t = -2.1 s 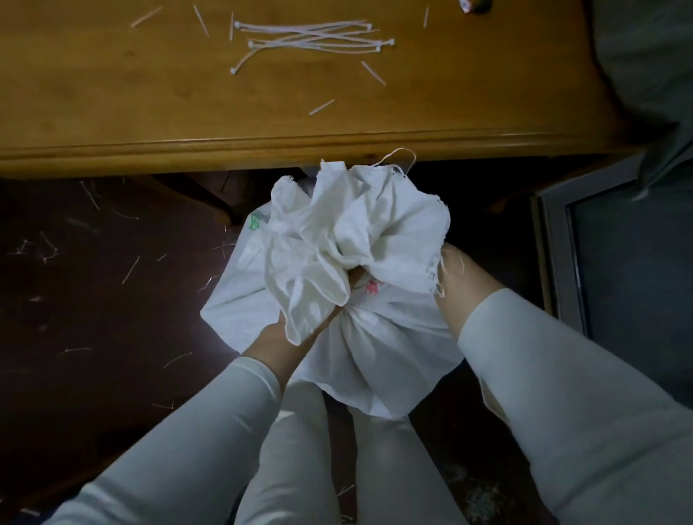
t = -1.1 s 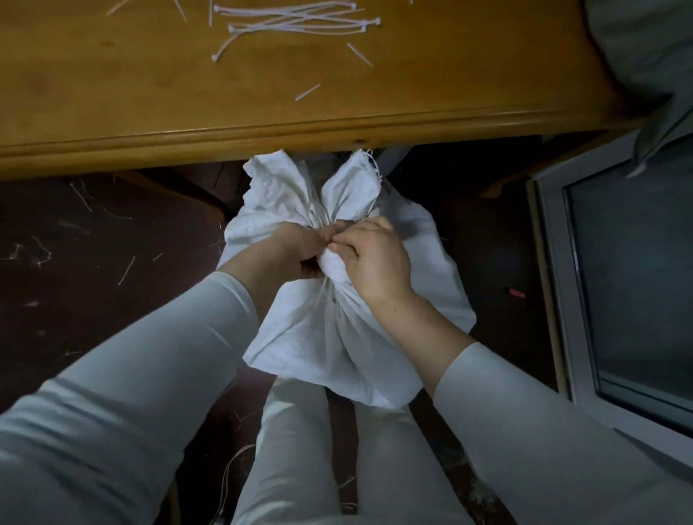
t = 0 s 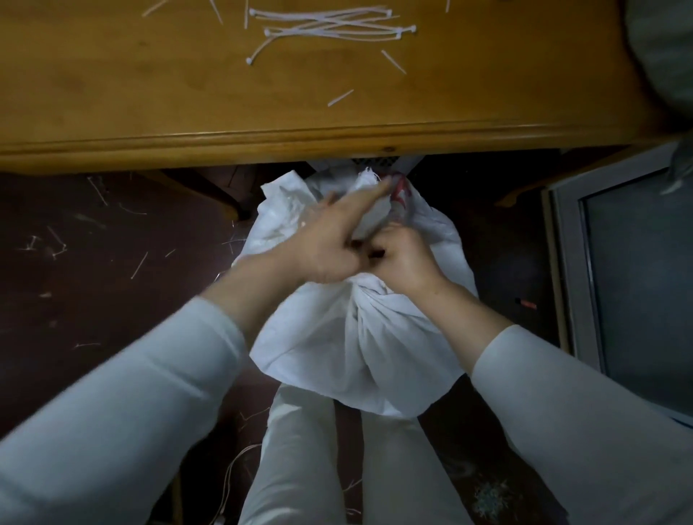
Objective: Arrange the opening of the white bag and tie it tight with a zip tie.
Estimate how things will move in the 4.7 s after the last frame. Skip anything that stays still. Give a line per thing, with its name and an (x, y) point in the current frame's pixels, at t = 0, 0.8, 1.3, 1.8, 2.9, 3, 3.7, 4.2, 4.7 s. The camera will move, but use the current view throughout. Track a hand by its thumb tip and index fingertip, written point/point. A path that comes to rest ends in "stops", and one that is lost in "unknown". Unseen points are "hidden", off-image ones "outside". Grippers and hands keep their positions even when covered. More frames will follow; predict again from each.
white woven bag: (355, 298) (362, 285) (370, 285) (377, 279) (380, 273) stops
white zip tie: hidden hidden (369, 248) (378, 250) (380, 233) (377, 233) (378, 244) (380, 242) (386, 239)
left hand: (381, 253)/(389, 191) (364, 268)/(369, 261) (377, 259)/(383, 252) (376, 248)/(378, 248) (379, 239)/(389, 239) (376, 243)/(386, 242) (384, 259)/(397, 244) (382, 251)/(383, 250) (380, 241)/(383, 252)
right hand: (352, 260)/(367, 270) (366, 253)/(367, 248) (370, 248)/(374, 241) (385, 246)/(384, 237) (384, 239)/(379, 227) (383, 236)/(377, 225) (384, 241)/(388, 248) (385, 243)/(384, 244) (402, 246)/(395, 233)

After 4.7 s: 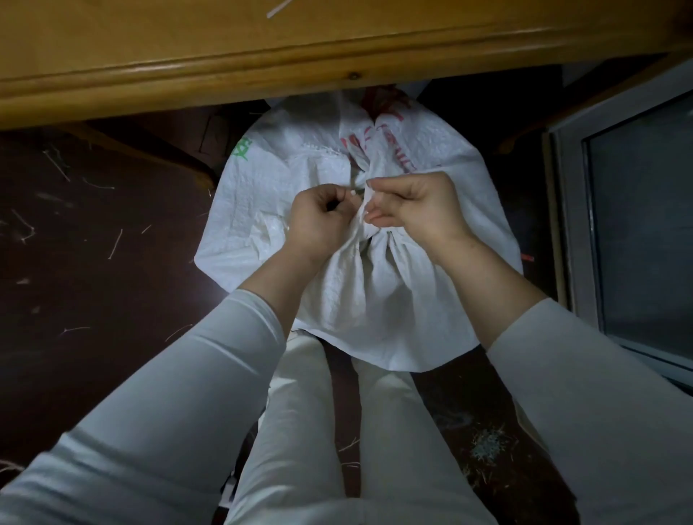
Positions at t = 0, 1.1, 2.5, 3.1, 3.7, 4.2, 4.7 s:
left hand: (355, 196)/(359, 210) (360, 182)/(358, 192) (360, 184)/(361, 190) (359, 189)/(356, 187) (361, 196)/(355, 199) (361, 202)/(359, 207) (368, 208)/(367, 211)
right hand: (379, 200)/(371, 186) (364, 181)/(367, 189) (366, 192)/(369, 195) (371, 194)/(372, 201) (369, 200)/(370, 205) (384, 201)/(380, 173) (372, 197)/(368, 204)

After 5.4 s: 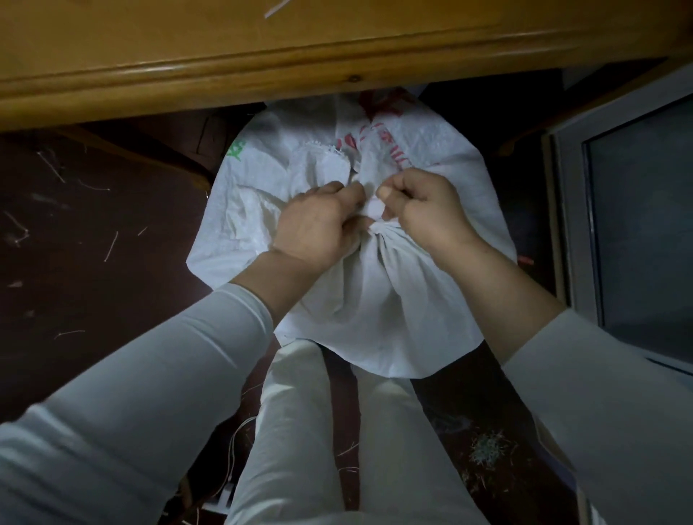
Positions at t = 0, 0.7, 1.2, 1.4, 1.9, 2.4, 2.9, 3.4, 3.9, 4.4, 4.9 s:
white zip tie: (372, 206) (370, 226) (368, 212) (358, 205) (368, 240) (364, 240) (364, 243) (360, 235) (363, 222) stops
left hand: (371, 215)/(358, 193) (365, 236)/(362, 223) (378, 209)/(370, 202) (354, 195)/(353, 190) (375, 208)/(365, 214) (374, 219)/(355, 229) (381, 222)/(359, 219) (374, 227)/(347, 219) (363, 207)/(351, 206) (368, 215)/(348, 211) (353, 214)/(364, 169)
right hand: (381, 194)/(377, 200) (360, 180)/(369, 215) (381, 216)/(375, 223) (381, 215)/(370, 220) (384, 257)/(371, 266) (372, 236)/(365, 252) (373, 247)/(364, 253) (359, 248)/(358, 246) (364, 238)/(358, 241) (357, 235)/(352, 241) (382, 233)/(376, 239)

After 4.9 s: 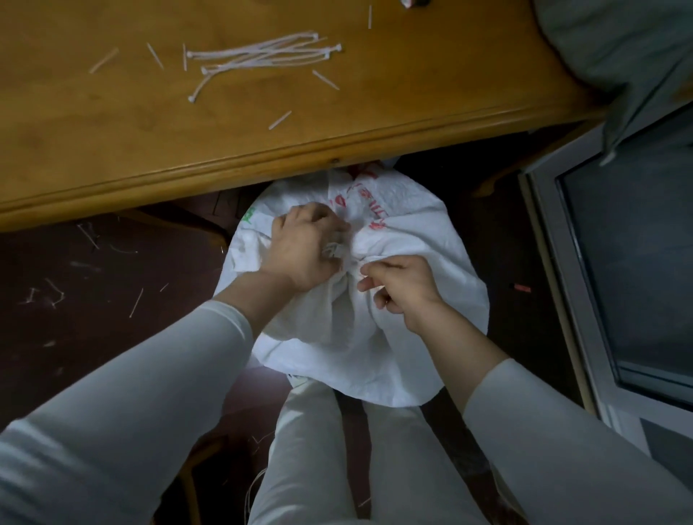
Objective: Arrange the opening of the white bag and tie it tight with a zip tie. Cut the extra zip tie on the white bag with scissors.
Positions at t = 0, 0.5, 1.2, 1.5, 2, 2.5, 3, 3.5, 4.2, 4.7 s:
white woven bag: (352, 287) (361, 290) (376, 294) (376, 294) (376, 294) (376, 294) (373, 282) (364, 288) stops
black-handled scissors: (413, 2) (413, 2) outside (411, 6) (388, 131) (426, 250) (430, 277) (428, 302) (411, 296) (411, 301)
left hand: (343, 258)/(349, 222) (373, 202)/(372, 187) (345, 78)/(350, 50) (348, 63)/(349, 47) (401, 119)/(396, 116) (342, 257)/(340, 276) (367, 263)/(377, 267) (363, 286)/(369, 291) (365, 290)/(362, 287) (360, 290)/(363, 285)
right hand: (368, 270)/(363, 275) (403, 130)/(393, 140) outside (407, 29)/(437, 16) (437, 156)/(428, 168) (425, 281)/(427, 288) (426, 290)/(436, 316) (424, 308)/(449, 334) (421, 319)/(448, 315) (425, 321)/(454, 313)

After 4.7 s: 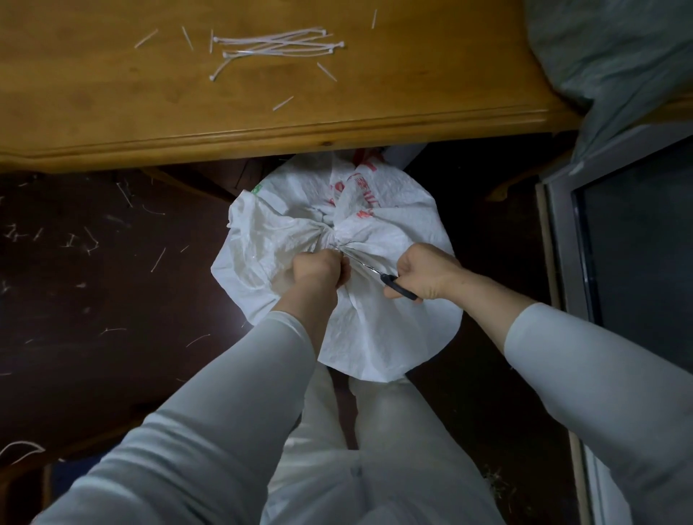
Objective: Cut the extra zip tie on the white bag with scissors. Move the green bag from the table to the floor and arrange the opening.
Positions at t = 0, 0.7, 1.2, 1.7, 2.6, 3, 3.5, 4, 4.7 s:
white woven bag: (341, 260) (342, 261) (343, 260) (341, 261) (347, 259) (335, 258) (340, 264) (357, 282) hidden
black-handled scissors: (381, 277) (376, 276) (380, 273) (381, 272) (397, 66) (394, 57) stops
left hand: (337, 261)/(340, 256) (339, 261)/(339, 261) (339, 258)/(342, 263) (329, 267)/(330, 270) (275, 99)/(285, 87) (339, 212)/(315, 173) (325, 249)/(329, 217) (379, 129)/(372, 105) unknown
right hand: (387, 293)/(411, 288) (376, 293)/(394, 294) (362, 291)/(398, 296) (368, 291)/(394, 293) (371, 80)/(403, 72) (385, 53)/(387, 53) (370, 255)/(356, 225) (448, 142)/(442, 115) unknown

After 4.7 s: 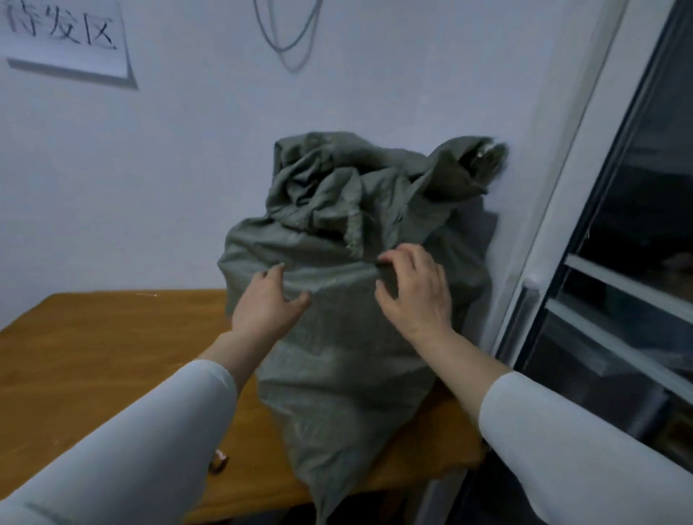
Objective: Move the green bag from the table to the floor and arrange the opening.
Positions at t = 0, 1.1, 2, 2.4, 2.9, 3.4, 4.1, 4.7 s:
green woven bag: (352, 298) (365, 255) (362, 220) (374, 237) (375, 236) (383, 236) (342, 261) (351, 265)
left hand: (311, 289)/(282, 258) (380, 197)/(352, 156) (409, 120)/(377, 72) (395, 155)/(393, 138) (398, 156)/(396, 132) (417, 153)/(413, 142) (343, 154)/(288, 159) (318, 179)/(315, 182)
right hand: (380, 284)/(384, 259) (387, 180)/(411, 140) (399, 111)/(393, 113) (432, 117)/(423, 108) (449, 132)/(437, 125) (424, 148)/(426, 112) (380, 185)/(387, 177) (391, 192)/(392, 185)

